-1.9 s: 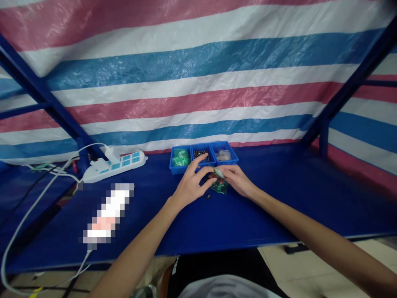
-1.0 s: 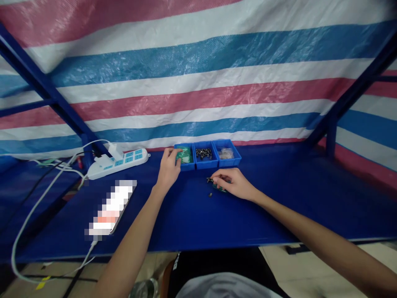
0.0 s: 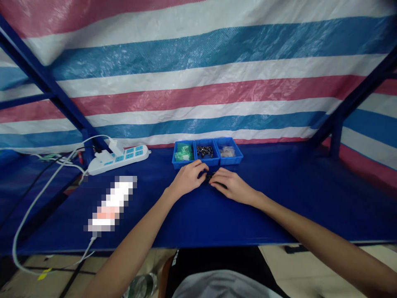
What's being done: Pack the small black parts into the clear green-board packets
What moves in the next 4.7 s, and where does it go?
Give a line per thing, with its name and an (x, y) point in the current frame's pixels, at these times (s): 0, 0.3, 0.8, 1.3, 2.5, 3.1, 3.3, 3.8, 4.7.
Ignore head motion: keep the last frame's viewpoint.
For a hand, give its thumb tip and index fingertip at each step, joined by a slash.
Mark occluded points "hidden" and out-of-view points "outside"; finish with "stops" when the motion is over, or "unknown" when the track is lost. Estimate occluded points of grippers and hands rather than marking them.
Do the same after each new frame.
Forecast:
left hand: (205, 174)/(208, 172) (213, 177)/(210, 175) (214, 175)/(212, 174) (211, 173)/(213, 175) (211, 172)/(215, 169) (215, 176)/(215, 175) (215, 174)/(214, 174) (214, 173)/(213, 174) (211, 172)/(217, 170)
right hand: (212, 184)/(209, 186) (217, 172)/(214, 173) (216, 173)/(213, 173) (215, 174)/(212, 173) (215, 173)/(215, 178) (217, 171)/(216, 177) stops

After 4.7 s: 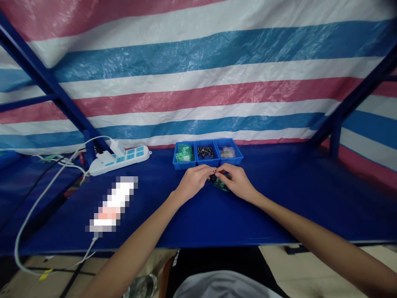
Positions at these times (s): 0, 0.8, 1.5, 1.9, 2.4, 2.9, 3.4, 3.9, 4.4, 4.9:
small black part: (215, 171) (216, 170) (219, 170) (216, 145) hidden hidden hidden hidden hidden hidden
left hand: (212, 172)/(218, 171) (215, 171)/(219, 168) (213, 173)/(215, 159) (204, 168)/(209, 163) (210, 181)/(210, 176) (211, 180)/(210, 176) (211, 179)/(209, 177) (211, 175)/(211, 174) (212, 172)/(211, 171) (213, 171)/(213, 172)
right hand: (217, 173)/(215, 175) (218, 174)/(216, 176) (219, 170)/(220, 170) (215, 144)/(217, 141) (219, 172)/(216, 173) (217, 175)/(215, 175) (216, 176)/(214, 178) (217, 175)/(213, 174) stops

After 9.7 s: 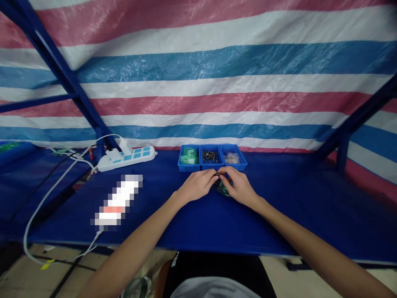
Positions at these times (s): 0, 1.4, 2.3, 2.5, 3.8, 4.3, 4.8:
left hand: (218, 177)/(216, 180) (218, 176)/(217, 175) (216, 175)/(219, 173) (216, 175)/(218, 173) (202, 185)/(203, 179) (203, 180)/(204, 183) (212, 177)/(213, 172)

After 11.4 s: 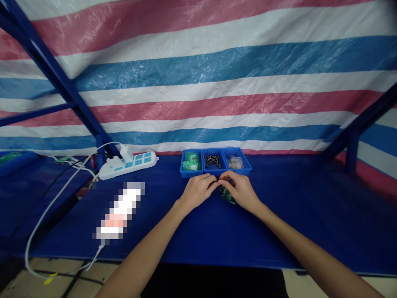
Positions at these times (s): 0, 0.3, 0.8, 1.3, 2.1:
left hand: (219, 182)/(216, 185) (218, 181)/(218, 182) (213, 177)/(217, 175) unknown
right hand: (219, 180)/(220, 181) (221, 178)/(223, 179) (225, 171)/(222, 169) (235, 177)/(232, 178) (236, 178)/(233, 180)

